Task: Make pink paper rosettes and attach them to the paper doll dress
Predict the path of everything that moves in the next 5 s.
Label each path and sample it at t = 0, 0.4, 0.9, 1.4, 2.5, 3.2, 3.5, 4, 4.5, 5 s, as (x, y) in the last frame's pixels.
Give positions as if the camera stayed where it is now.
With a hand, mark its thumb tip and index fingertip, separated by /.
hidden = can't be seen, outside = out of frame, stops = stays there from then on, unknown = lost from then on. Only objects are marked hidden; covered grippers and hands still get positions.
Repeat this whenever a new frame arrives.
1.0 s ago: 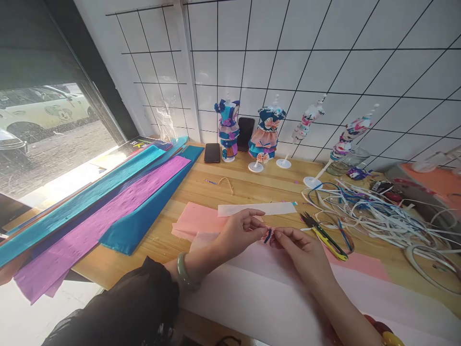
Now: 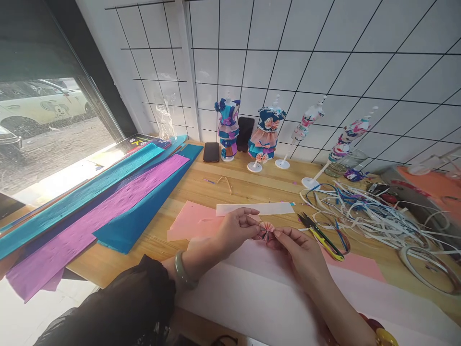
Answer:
left hand: (265, 228)/(259, 215) (270, 238)/(264, 215) (268, 235)/(262, 215) (269, 238)/(265, 223) (267, 239)/(266, 213) (264, 238)/(261, 210) (264, 230)/(258, 208) (265, 240)/(265, 213) (261, 237)/(261, 207) (257, 232)/(270, 214)
right hand: (273, 231)/(272, 236) (275, 230)/(273, 233) (267, 236)/(264, 242) (272, 234)/(268, 243) (273, 238)/(269, 244) (272, 240)/(267, 246) (272, 237)/(268, 243) (274, 238)/(270, 245) (273, 238)/(270, 245) (277, 230)/(274, 242)

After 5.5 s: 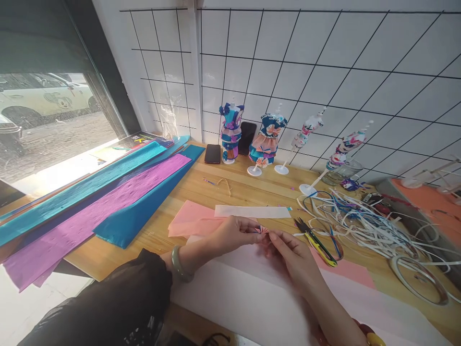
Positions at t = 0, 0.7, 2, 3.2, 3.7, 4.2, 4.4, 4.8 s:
small pink and blue paper rosette: (264, 234) (267, 235) (263, 235) (260, 238) (262, 239) (261, 243) (261, 239) (260, 238)
left hand: (267, 239)/(268, 236) (267, 241)/(266, 222) (266, 243)/(264, 218) (264, 238)/(262, 218) (263, 236)/(261, 217) (265, 242)/(264, 221) (261, 233)/(259, 214) (262, 230)/(260, 212)
right hand: (271, 233)/(262, 238) (273, 231)/(269, 239) (270, 234)/(267, 236) (266, 237)/(262, 235) (266, 239)/(265, 244) stops

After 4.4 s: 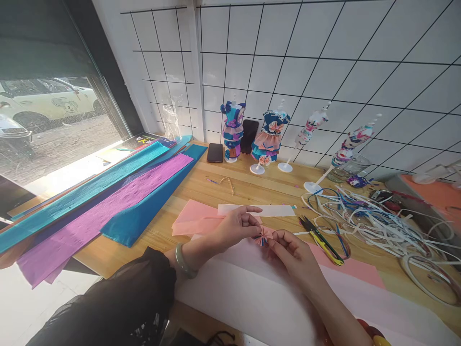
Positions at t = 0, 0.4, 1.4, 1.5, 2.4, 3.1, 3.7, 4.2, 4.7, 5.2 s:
right hand: (269, 238)/(269, 246) (269, 237)/(269, 245) (266, 239)/(265, 240) (267, 238)/(266, 241) (268, 236)/(267, 243) (269, 236)/(272, 222) (274, 235)/(276, 221) (277, 234)/(278, 221) (271, 238)/(272, 224) (273, 237)/(272, 224)

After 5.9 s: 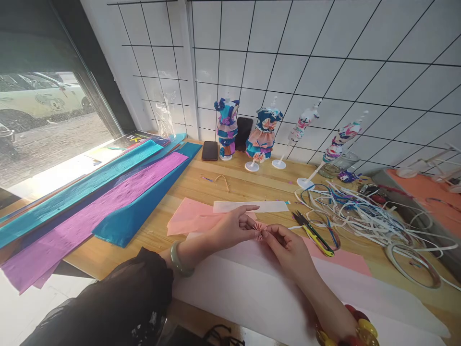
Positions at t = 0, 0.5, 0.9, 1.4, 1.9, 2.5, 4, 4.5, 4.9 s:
small pink and blue paper rosette: (259, 232) (261, 231) (256, 224) (255, 222) (253, 220) (255, 221) (254, 221) (255, 221) (261, 228)
yellow and black thread snips: (313, 233) (313, 233) (303, 223) (312, 227) (275, 233) (269, 237) (275, 230) (280, 227) (271, 220)
left hand: (262, 236)/(260, 208) (260, 230)/(258, 206) (258, 225)/(254, 204) (258, 222)/(254, 202) (255, 219)/(251, 198) (257, 221)/(253, 200) (258, 221)/(253, 201) (257, 221)/(253, 201) (262, 230)/(259, 207)
right hand: (264, 232)/(262, 239) (263, 232)/(260, 238) (298, 228)/(296, 222) (324, 233)/(314, 224) (273, 223)/(265, 229) (268, 227)/(264, 240) (275, 223)/(267, 224) (280, 229)/(279, 222) (265, 231)/(260, 223)

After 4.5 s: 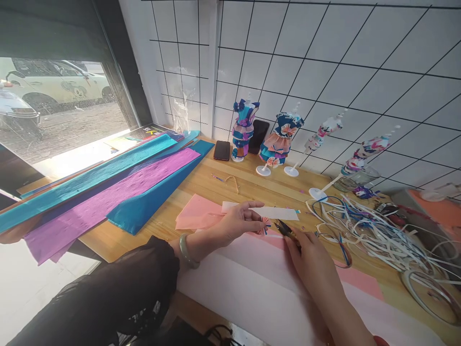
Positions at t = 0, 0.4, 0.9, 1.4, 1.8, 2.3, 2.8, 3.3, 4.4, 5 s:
small pink and blue paper rosette: (265, 226) (271, 233) (272, 234) (272, 235) (270, 237) stops
yellow and black thread snips: (290, 235) (298, 241) stops
left hand: (268, 226)/(264, 205) (273, 236)/(270, 212) (270, 226)/(266, 209) (275, 239)/(272, 213) (273, 241)/(272, 215) (274, 235)/(270, 233) (276, 239)/(273, 234) (274, 235)/(270, 217) (274, 242)/(271, 219) (273, 237)/(270, 217)
right hand: (289, 238)/(288, 230) (276, 237)/(269, 229) (279, 235)/(274, 235) (277, 235)/(271, 232) (276, 236)/(272, 237) (278, 235)/(277, 234) (277, 235)/(275, 229) (273, 236)/(274, 228) stops

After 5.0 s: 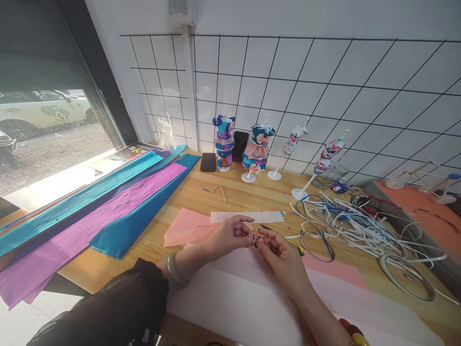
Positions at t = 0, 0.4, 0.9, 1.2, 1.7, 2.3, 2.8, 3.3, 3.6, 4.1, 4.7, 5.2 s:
small pink and blue paper rosette: (254, 239) (255, 239) (254, 238) (254, 238) (260, 236) (258, 237) (259, 238) (261, 235) (259, 234) (262, 232) (265, 234) (262, 236)
mini mannequin with pink and teal paper dress: (257, 150) (257, 150) (257, 150) (257, 150) (257, 150) (257, 150) (257, 150) (257, 150) (257, 150) (259, 150) (255, 153) (250, 161)
left hand: (258, 241)/(255, 222) (258, 241)/(256, 222) (257, 238)/(254, 219) (258, 240)/(256, 222) (256, 233)/(252, 213) (257, 236)/(253, 219) (260, 240)/(260, 219) (248, 192)/(246, 188) (250, 183)/(249, 179) (250, 176)/(251, 175) (249, 178)/(250, 178) (245, 189)/(247, 188)
right hand: (257, 241)/(257, 232) (257, 240)/(256, 231) (259, 240)/(256, 232) (256, 241)/(253, 234) (265, 235)/(260, 228) (268, 234)/(261, 227) (262, 238)/(257, 235) (268, 233)/(262, 230) (267, 233)/(260, 231) (267, 229)/(261, 228) (268, 229)/(263, 228) (264, 232)/(262, 231)

